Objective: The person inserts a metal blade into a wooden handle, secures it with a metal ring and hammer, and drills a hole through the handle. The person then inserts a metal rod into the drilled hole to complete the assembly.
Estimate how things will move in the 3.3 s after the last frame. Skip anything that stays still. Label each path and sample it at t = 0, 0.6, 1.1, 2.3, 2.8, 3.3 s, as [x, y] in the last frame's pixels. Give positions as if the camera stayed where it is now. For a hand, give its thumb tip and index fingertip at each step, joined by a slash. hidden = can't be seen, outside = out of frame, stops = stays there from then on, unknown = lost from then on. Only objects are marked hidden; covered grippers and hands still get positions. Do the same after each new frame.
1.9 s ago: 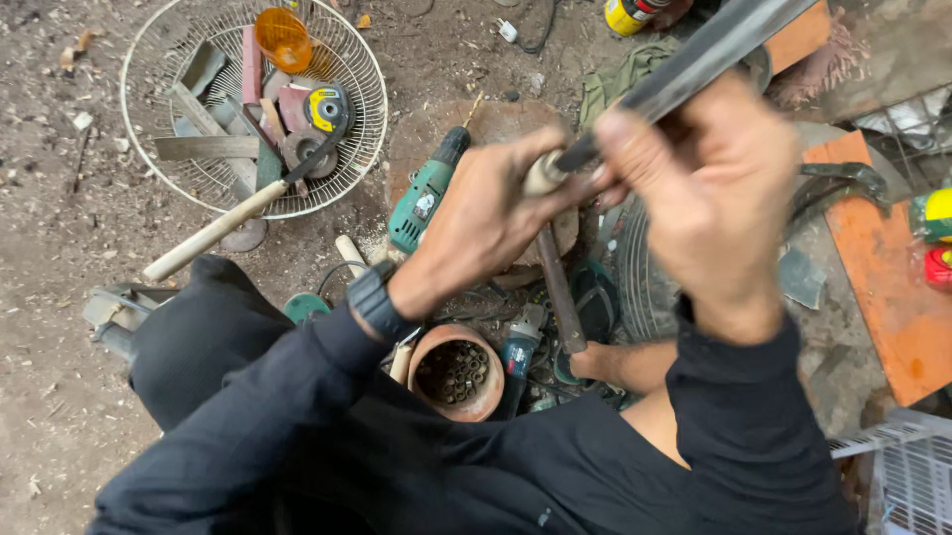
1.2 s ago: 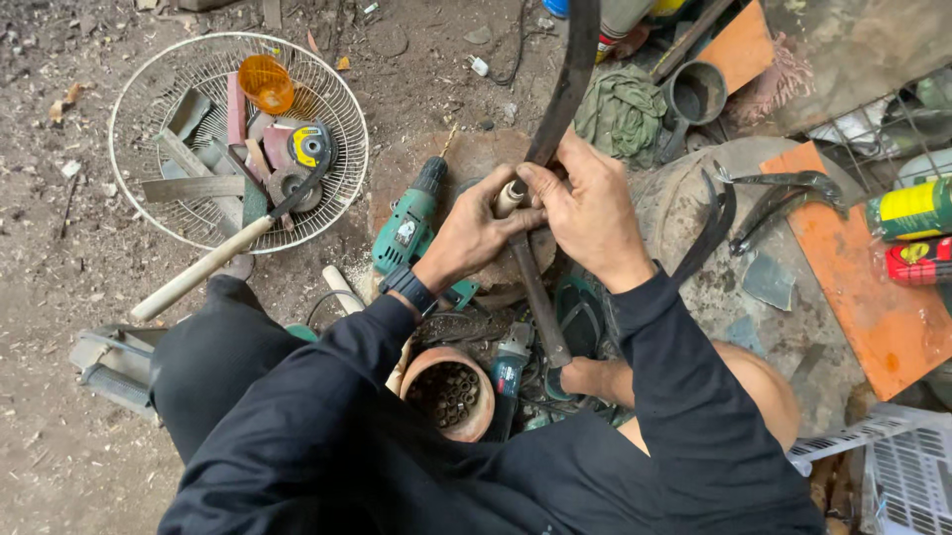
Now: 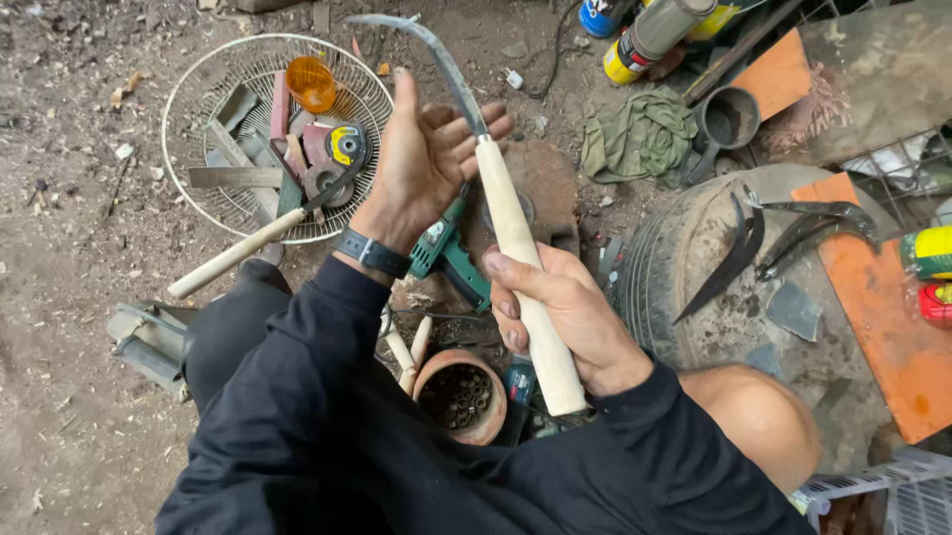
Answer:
curved metal sickle blade: [442, 56] [402, 147] [439, 120] [555, 73] [475, 93] [429, 85]
pale wooden handle: [527, 275] [490, 323] [487, 303] [522, 229] [516, 321] [491, 323]
left hand: [394, 74]/[458, 106] [336, 54]/[385, 78] [411, 34]/[447, 61] [598, 141]/[599, 99] [421, 55]/[463, 77] [404, 24]/[446, 71]
right hand: [504, 257]/[497, 269] [463, 346]/[469, 313] [460, 320]/[466, 285] [482, 223]/[494, 228] [474, 227]/[470, 220] [445, 263]/[447, 240]

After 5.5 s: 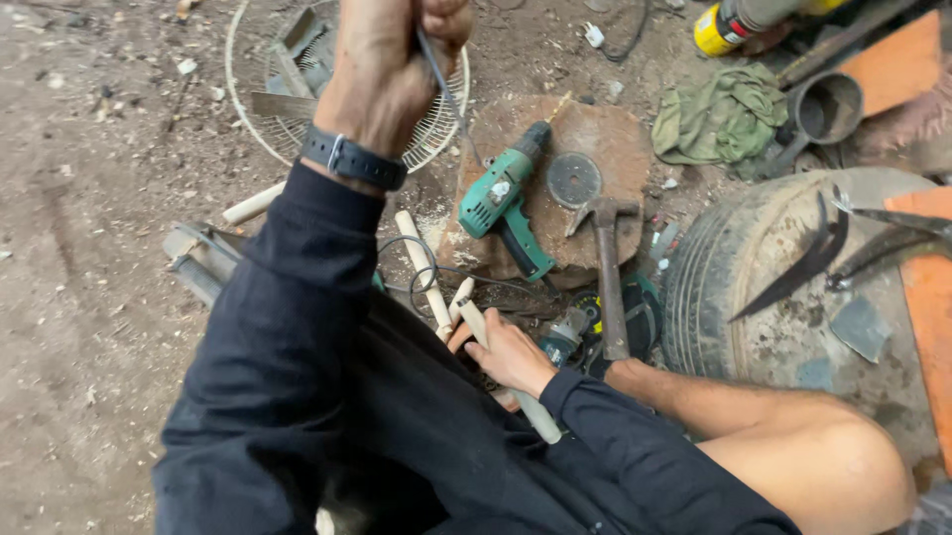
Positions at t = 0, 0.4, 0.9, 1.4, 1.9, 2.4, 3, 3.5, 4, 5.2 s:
curved metal sickle blade: [431, 59] [428, 69] [458, 95] [455, 90] [429, 108] [392, 164] [392, 178] [386, 177] [460, 177] [446, 137]
pale wooden handle: [509, 372] [479, 332] [492, 417] stops
green electric drill: [498, 193] [498, 193] [494, 191] [393, 297] [410, 311] [418, 318] stops
claw hammer: [608, 267] [608, 267] [608, 267] [608, 267] [608, 267] [612, 237] [598, 197] [564, 210] [618, 223] [608, 250]
left hand: outside outside/[448, 20] [419, 33]/[450, 54] [412, 28]/[441, 54] [429, 64]/[427, 88] [445, 165]/[448, 171] [444, 182]/[443, 181] [442, 180]/[442, 181] [443, 141]/[451, 150] [427, 77]/[431, 117]
right hand: [469, 345]/[490, 324] [476, 344]/[490, 319] [501, 240]/[525, 207] [436, 323]/[430, 299] [448, 324]/[453, 302] [597, 269]/[628, 257] [570, 229]/[569, 238] [546, 236]/[553, 254] [599, 243]/[624, 252] [455, 334]/[447, 317]

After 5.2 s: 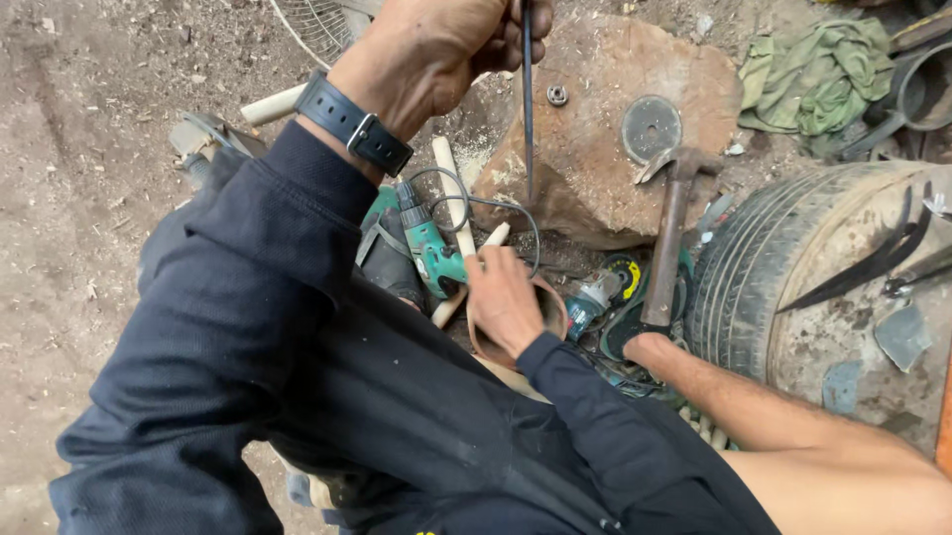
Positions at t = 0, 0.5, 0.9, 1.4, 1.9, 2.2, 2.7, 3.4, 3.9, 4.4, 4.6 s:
curved metal sickle blade: [527, 52] [505, 14] [496, 40] [495, 36] [503, 31] [499, 38] [523, 26] [483, 93] [475, 123] [502, 119] [525, 75]
pale wooden handle: [510, 377] [510, 377] [510, 377] [510, 377] [510, 377] [510, 377] [510, 377] [510, 377] [510, 377] [475, 356] [515, 337]
pale wooden handle: [454, 196] [454, 196] [454, 196] [454, 196] [454, 196] [480, 190] [615, 242] [532, 189] [471, 235] stops
left hand: outside/[514, 22] outside/[509, 1] outside/[504, 18] outside/[501, 13] outside/[504, 11] outside/[514, 5] outside [486, 22]/[487, 59] [480, 70]/[488, 95] [534, 41]/[529, 65] outside/[554, 9]
right hand: [481, 282]/[476, 263] [478, 193]/[475, 181] [506, 196]/[493, 188] [508, 247]/[511, 246] [459, 250]/[476, 227] [503, 241]/[509, 217] [585, 263]/[601, 227] [565, 229]/[580, 205] [561, 269]/[563, 254] [484, 369]/[488, 345] [518, 350]/[524, 322]

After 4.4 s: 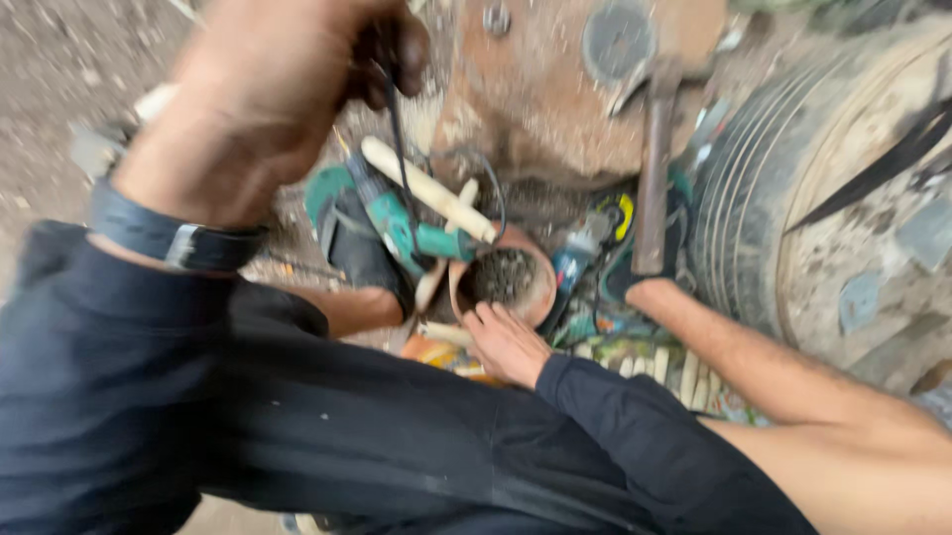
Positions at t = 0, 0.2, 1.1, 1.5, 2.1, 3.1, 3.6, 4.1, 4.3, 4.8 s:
curved metal sickle blade: [390, 82] [405, 16] outside outside outside outside outside outside outside outside
pale wooden handle: [458, 337] [490, 318] [598, 229] [594, 218] [611, 242] [596, 171] [594, 147] [643, 122] [625, 132] [582, 154]
left hand: outside/[404, 2] outside outside outside outside [878, 21]/outside [761, 59]/[745, 32] [859, 83]/[843, 41] [786, 104]/[740, 76] outside
right hand: [470, 349]/[471, 323] [496, 329]/[497, 299] [623, 241]/[614, 203] [598, 242]/[601, 184] [601, 240]/[578, 176] [549, 131]/[547, 125] [548, 115]/[550, 111] [571, 88]/[570, 70] [559, 100]/[559, 76] [521, 109]/[534, 86]

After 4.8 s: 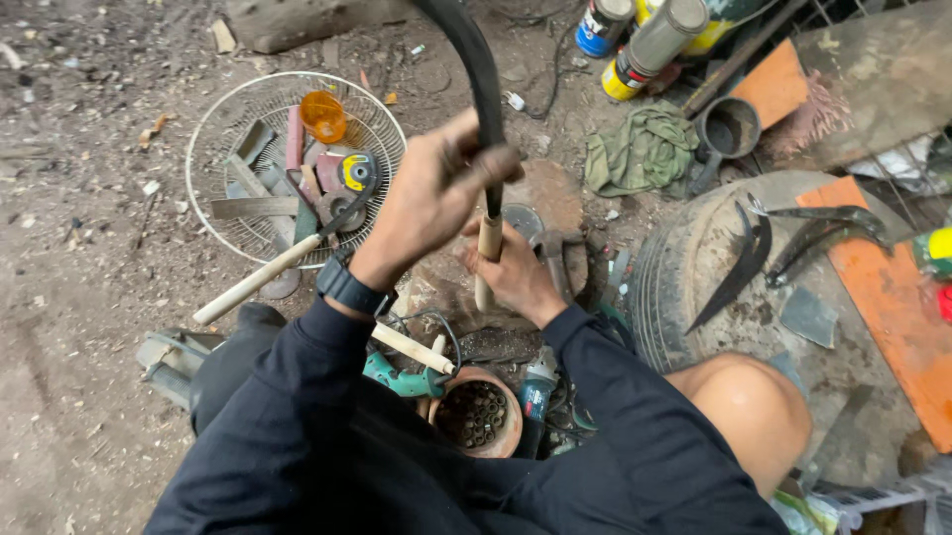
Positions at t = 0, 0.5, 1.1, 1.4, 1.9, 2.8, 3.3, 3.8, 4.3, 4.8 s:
curved metal sickle blade: [479, 67] [396, 87] [414, 93] [422, 97] [433, 98] [486, 118] [758, 13] [565, 51] outside [492, 32]
pale wooden handle: [486, 263] [494, 332] [527, 349] [520, 350] [494, 330] [488, 329] [593, 152] [495, 221] [531, 196] [554, 246]
left hand: [508, 147]/[512, 139] [366, 45]/[402, 82] [353, 54]/[420, 84] [358, 56]/[427, 89] [433, 74]/[471, 101] [474, 103]/[515, 158] [344, 56]/[407, 93] [334, 57]/[383, 83] [353, 72]/[397, 99] [348, 86]/[408, 112]
right hand: [458, 251]/[465, 239] [469, 260]/[443, 241] [532, 222]/[451, 236] [538, 224]/[449, 236] [452, 293]/[448, 290] [460, 288]/[471, 296] [612, 86]/[608, 127] [475, 216]/[488, 225] [508, 183]/[512, 180] [588, 168]/[519, 204]

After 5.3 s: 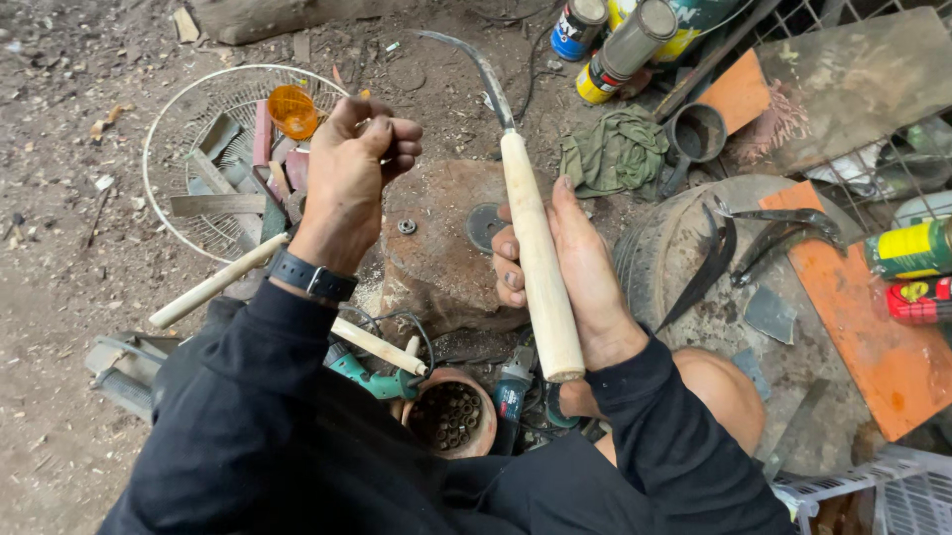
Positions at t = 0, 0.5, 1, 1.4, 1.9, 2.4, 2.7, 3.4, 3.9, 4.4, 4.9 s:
curved metal sickle blade: [479, 62] [459, 78] [413, 64] [419, 99] [410, 88] [383, 78] [341, 82] [360, 96] [355, 104] [351, 102] [315, 91]
pale wooden handle: [540, 256] [512, 263] [486, 267] [483, 271] [484, 267] [480, 275] [454, 306] [446, 313] [450, 320] [453, 326] [436, 294]
left hand: [378, 112]/[389, 115] [366, 106]/[410, 133] [354, 92]/[403, 117] [352, 88]/[407, 111] [370, 94]/[399, 109] [334, 75]/[384, 97] [287, 62]/[368, 59] [315, 45]/[380, 79] [314, 56]/[371, 93] [315, 53]/[371, 89] [284, 51]/[338, 80]
right hand: [568, 179]/[502, 215] [482, 265]/[492, 222] [462, 292]/[481, 210] [467, 301]/[482, 211] [495, 285]/[478, 217] [502, 289]/[462, 229] [481, 319]/[440, 269] [448, 300]/[433, 298] [456, 297]/[435, 319] [470, 293]/[436, 334] [444, 289]/[434, 318]

